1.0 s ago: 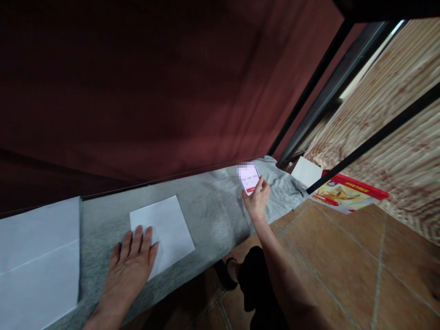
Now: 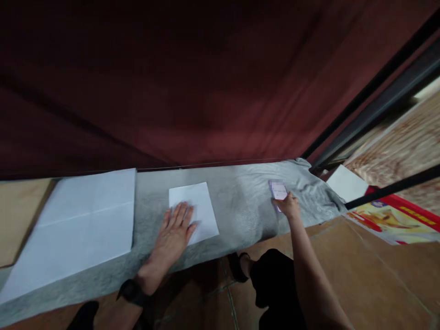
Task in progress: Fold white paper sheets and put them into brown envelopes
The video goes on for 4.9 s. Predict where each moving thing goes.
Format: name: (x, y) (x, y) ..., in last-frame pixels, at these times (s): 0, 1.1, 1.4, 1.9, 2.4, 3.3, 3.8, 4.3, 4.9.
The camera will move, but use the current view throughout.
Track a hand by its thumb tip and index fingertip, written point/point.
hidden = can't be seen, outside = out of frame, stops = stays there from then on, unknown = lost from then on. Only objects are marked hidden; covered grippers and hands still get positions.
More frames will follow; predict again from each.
folded white paper sheet: (193, 214) (193, 214) (191, 213) (191, 215) (191, 210) (197, 214) (200, 205) (190, 223) (189, 221)
left hand: (194, 226)/(193, 210) (199, 235)/(197, 216) (182, 223)/(181, 207) (178, 207)/(173, 194) (186, 230)/(188, 213) (186, 215)/(181, 204) (168, 197)/(168, 193) unknown
right hand: (273, 201)/(286, 196) (203, 206)/(202, 193) (197, 207)/(198, 193) (193, 204)/(197, 190) (185, 222)/(188, 206) (180, 235)/(193, 206) (221, 198)/(215, 194) (214, 212)/(211, 199) (193, 217)/(189, 202)

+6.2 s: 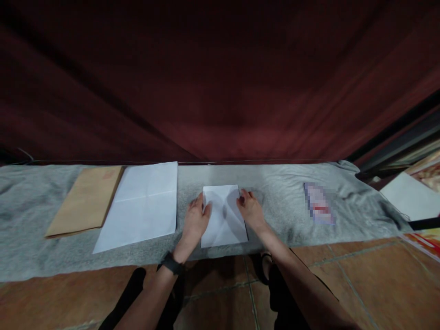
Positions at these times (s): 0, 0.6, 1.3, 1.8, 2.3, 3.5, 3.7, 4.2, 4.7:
folded white paper sheet: (223, 214) (225, 204) (223, 215) (222, 205) (222, 202) stops
left hand: (208, 206)/(204, 194) (205, 193)/(204, 193) (206, 240)/(218, 237) (209, 214)/(211, 215) (207, 201)/(206, 209) (208, 198)/(205, 202) (207, 198)/(205, 201) (207, 198)/(204, 200) (227, 200)/(224, 189)
right hand: (240, 199)/(240, 192) (238, 185)/(239, 188) (249, 230)/(236, 233) (239, 210)/(240, 217) (237, 201)/(239, 206) (236, 193)/(241, 191) (234, 193)/(237, 189) (217, 204)/(220, 191) (221, 207)/(219, 191)

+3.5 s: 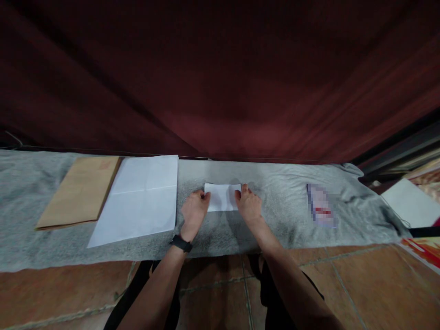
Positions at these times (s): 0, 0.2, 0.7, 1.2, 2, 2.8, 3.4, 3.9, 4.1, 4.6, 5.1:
folded white paper sheet: (223, 197) (223, 197) (223, 197) (222, 197) (223, 197) (222, 198) (223, 199) (215, 182) (219, 189) (225, 203) (227, 203)
left hand: (208, 195)/(205, 199) (208, 195)/(205, 198) (208, 195)/(204, 196) (229, 199)/(225, 186) (214, 199)/(206, 186) (219, 207)/(218, 192) (220, 207)/(218, 192) (206, 188)/(214, 180) (207, 191)/(214, 186) (208, 208)/(207, 196) (228, 206)/(223, 192)
right hand: (238, 192)/(243, 189) (236, 191)/(239, 187) (218, 202)/(222, 188) (221, 205)/(220, 189) (234, 197)/(238, 185) (225, 203)/(226, 189) (240, 197)/(239, 195) (241, 183)/(235, 183) (237, 190)/(232, 189) (242, 196)/(241, 186) (218, 211)/(217, 195)

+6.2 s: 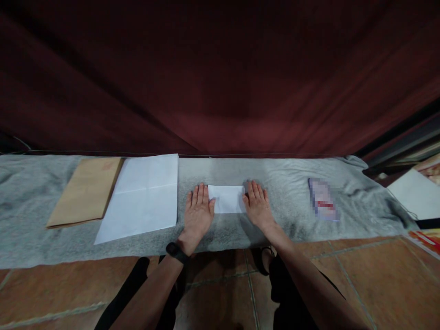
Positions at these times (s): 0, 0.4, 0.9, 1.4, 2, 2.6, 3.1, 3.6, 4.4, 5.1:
left hand: (214, 202)/(208, 187) (222, 209)/(225, 192) (212, 205)/(207, 190) (218, 215)/(222, 200) (211, 191)/(211, 190) (208, 194)/(209, 194) (232, 208)/(223, 192) (220, 207)/(212, 192) (219, 212)/(215, 196) unknown
right hand: (244, 197)/(247, 184) (226, 206)/(226, 192) (235, 206)/(237, 190) (237, 214)/(225, 201) (246, 189)/(242, 187) (230, 199)/(225, 190) (228, 209)/(225, 194) (239, 206)/(241, 191) (233, 210)/(233, 194) (231, 210)/(233, 194)

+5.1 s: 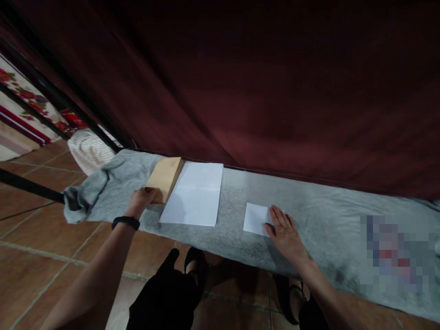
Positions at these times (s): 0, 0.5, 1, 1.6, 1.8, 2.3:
right hand: (267, 226)/(270, 210) (267, 226)/(270, 210) (264, 226)/(266, 210) (274, 225)/(277, 211) (281, 223)/(283, 210) (273, 222)/(274, 208)

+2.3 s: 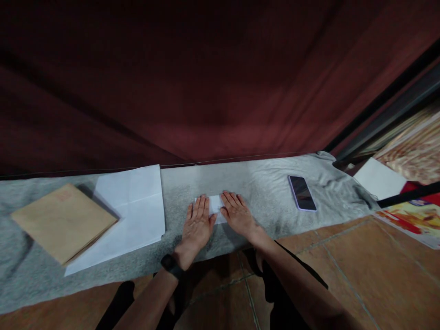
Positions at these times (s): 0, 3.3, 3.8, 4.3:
right hand: (223, 210)/(222, 196) (229, 206)/(232, 200) (201, 211)/(198, 206) (198, 212)/(197, 211)

